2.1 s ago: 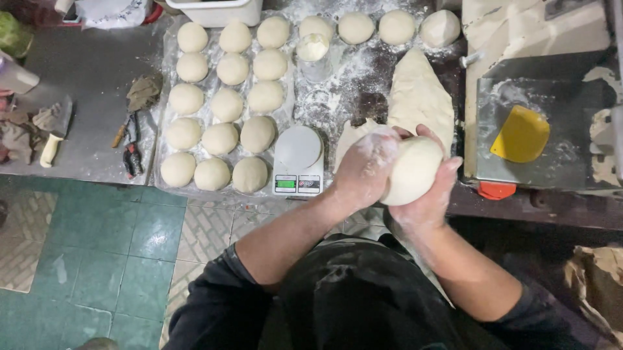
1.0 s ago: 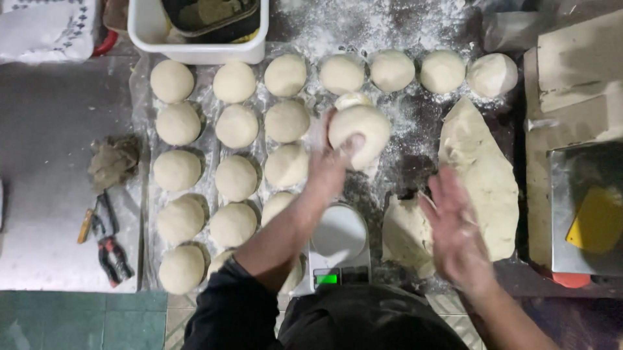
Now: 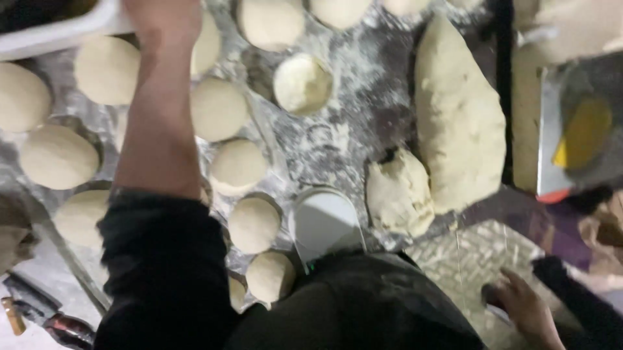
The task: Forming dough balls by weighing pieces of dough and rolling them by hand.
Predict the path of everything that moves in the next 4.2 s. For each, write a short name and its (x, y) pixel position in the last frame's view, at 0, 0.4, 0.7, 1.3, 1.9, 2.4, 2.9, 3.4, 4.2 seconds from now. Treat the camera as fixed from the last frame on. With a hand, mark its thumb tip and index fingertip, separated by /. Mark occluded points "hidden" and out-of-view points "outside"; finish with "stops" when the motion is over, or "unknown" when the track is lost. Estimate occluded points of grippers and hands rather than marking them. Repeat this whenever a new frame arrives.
portion of pale dough: (400, 194) (400, 194) (417, 193) (527, 221) (542, 201) outside (476, 273) (336, 225) (325, 202)
portion of pale dough: hidden hidden hidden hidden hidden (391, 126) (398, 116) stops
right hand: (509, 291)/(501, 277) (437, 230)/(446, 196) (400, 181)/(405, 151) (513, 231)/(591, 170) (470, 209)/(476, 181) (452, 168)/(441, 161) (475, 211)/(438, 215) (485, 222)/(434, 188) (461, 235)/(447, 225)

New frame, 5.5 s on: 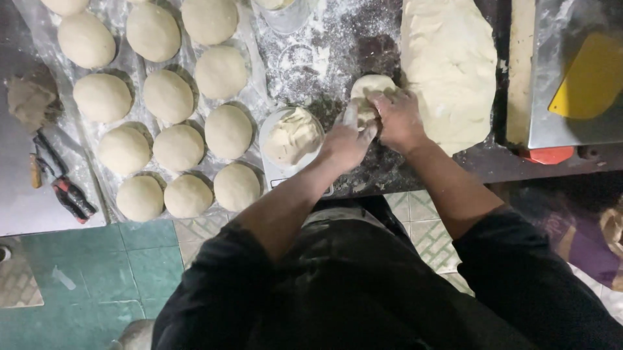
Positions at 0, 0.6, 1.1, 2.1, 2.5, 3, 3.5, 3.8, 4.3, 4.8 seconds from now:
portion of pale dough: (294, 136) (294, 136) (294, 136) (294, 136) (293, 131) (330, 174) (349, 175) (360, 186) (442, 203) (535, 237)
portion of pale dough: (371, 98) (376, 103) (381, 110) stops
left hand: (368, 132)/(351, 105) (360, 154)/(368, 152) (288, 140)/(274, 131) (259, 145)/(251, 140) (288, 146)/(278, 123) (321, 167)/(324, 125) (329, 170)/(334, 132) (339, 237)/(336, 147) (435, 308)/(421, 184) outside/(576, 286)
right hand: (370, 126)/(365, 105) (371, 129)/(368, 118) (378, 176)/(385, 153) (396, 217)/(404, 202) (395, 216)/(403, 201) (329, 189)/(348, 139) (354, 182)/(362, 133) (425, 160)/(384, 150) (557, 198)/(482, 152) outside/(563, 162)

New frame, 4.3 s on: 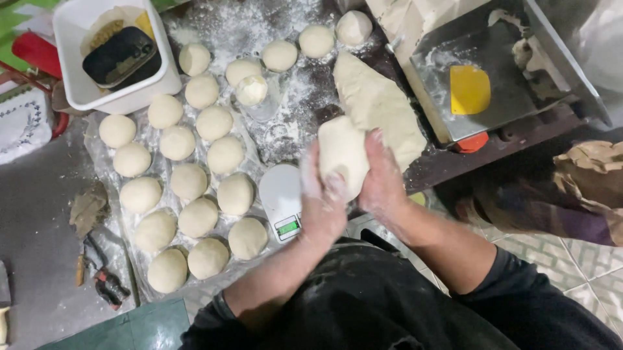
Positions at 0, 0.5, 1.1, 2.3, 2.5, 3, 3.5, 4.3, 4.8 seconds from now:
portion of pale dough: (343, 156) (393, 147) (400, 158) (441, 180) (466, 189) (413, 168) (397, 169) (389, 174) (402, 165)
left hand: (323, 171)/(314, 136) (402, 188)/(377, 135) (395, 157)/(376, 126) (428, 217)/(428, 137) (445, 232)/(441, 162) (401, 183)/(393, 147) (370, 166)/(372, 145) (360, 161)/(371, 145) (368, 160)/(354, 106)
right hand: (388, 125)/(354, 126) (432, 119)/(390, 114) (436, 120)/(402, 118) (496, 133)/(409, 132) (481, 125)/(381, 111) (466, 143)/(386, 127) (462, 158)/(392, 127) (448, 153)/(383, 129) (447, 141)/(370, 122)

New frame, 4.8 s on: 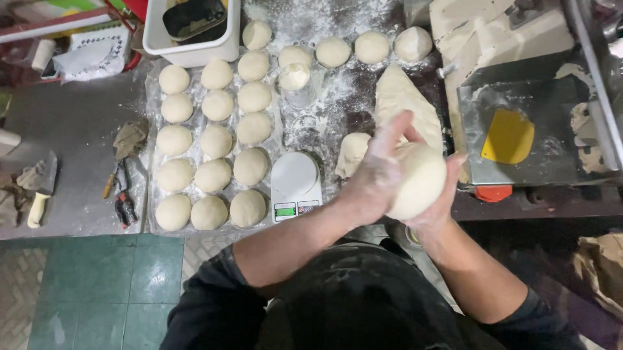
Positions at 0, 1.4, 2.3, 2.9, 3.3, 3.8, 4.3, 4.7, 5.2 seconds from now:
portion of pale dough: (416, 180) (304, 75) (311, 58) (320, 32) hidden hidden hidden hidden hidden
portion of pale dough: (353, 154) (353, 154) (364, 175) (382, 127) (360, 112) (328, 132) (273, 122) (336, 129) (310, 151)
left hand: (382, 160)/(391, 111) (296, 70)/(291, 71) (362, 183)/(358, 163) (382, 146)/(386, 135) (360, 135)/(360, 116) (315, 132)/(331, 118) (285, 155)/(272, 114) (327, 141)/(312, 106) (281, 136)/(307, 125)

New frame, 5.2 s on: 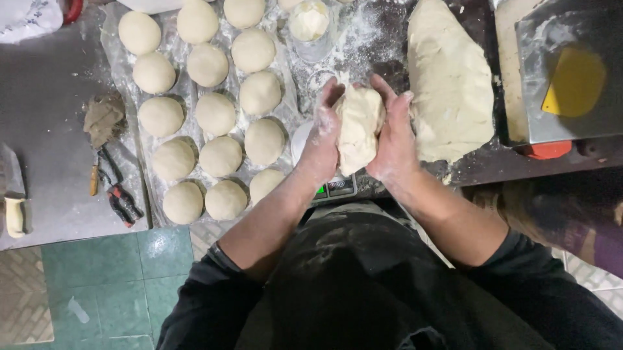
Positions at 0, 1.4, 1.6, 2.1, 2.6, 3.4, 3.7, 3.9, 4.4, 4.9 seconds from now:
portion of pale dough: (358, 126) (314, 128) stops
small dough scrap: (380, 109) (380, 109) (380, 109) (369, 101) (323, 166) (394, 163) (395, 152) (388, 152) (358, 134) (376, 138)
left hand: (321, 110)/(341, 83) (291, 150)/(286, 138) (297, 147)/(293, 134) (278, 175)/(276, 159) (327, 172)/(321, 159) (313, 139)/(309, 120) (305, 131)/(303, 115) (297, 122)/(298, 97) (342, 149)/(344, 129) (344, 157)/(346, 122)
right hand: (404, 98)/(375, 75) (458, 237)/(466, 236) (446, 225)/(453, 220) (358, 116)/(377, 90) (332, 179)/(327, 160) (393, 164)/(399, 157) (392, 151)/(401, 136) (391, 149)/(392, 138) (371, 135)/(371, 120) (371, 142)/(371, 127)

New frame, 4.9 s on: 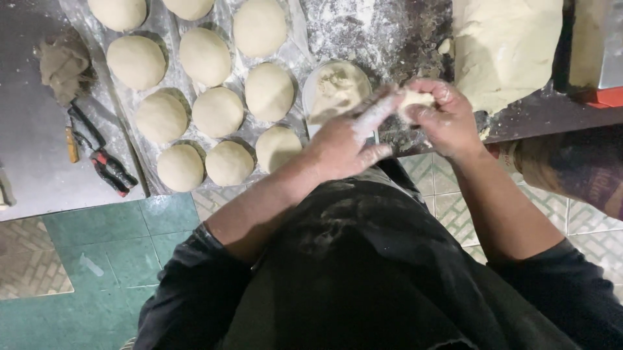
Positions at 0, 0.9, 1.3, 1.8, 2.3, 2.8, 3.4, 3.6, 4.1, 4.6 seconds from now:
portion of pale dough: (337, 90) (337, 90) (337, 90) (337, 90) (331, 80) (416, 77) (487, 86) (557, 90) (519, 158) (454, 201)
left hand: (378, 132)/(382, 86) (312, 121)/(308, 109) (288, 132)/(290, 118) (307, 106)/(300, 85) (335, 104)/(315, 64) (427, 111)/(386, 46) (516, 91)/(451, 29) (567, 61)/(518, 34) (571, 169)/(520, 84) (436, 230)/(411, 131)
right hand: (408, 110)/(406, 88) (322, 124)/(306, 109) (316, 130)/(306, 105) (407, 95)/(410, 77) (388, 107)/(402, 63) (420, 88)/(404, 36) (531, 45)/(480, 34) outside outside/(545, 43) (534, 156)/(448, 99)

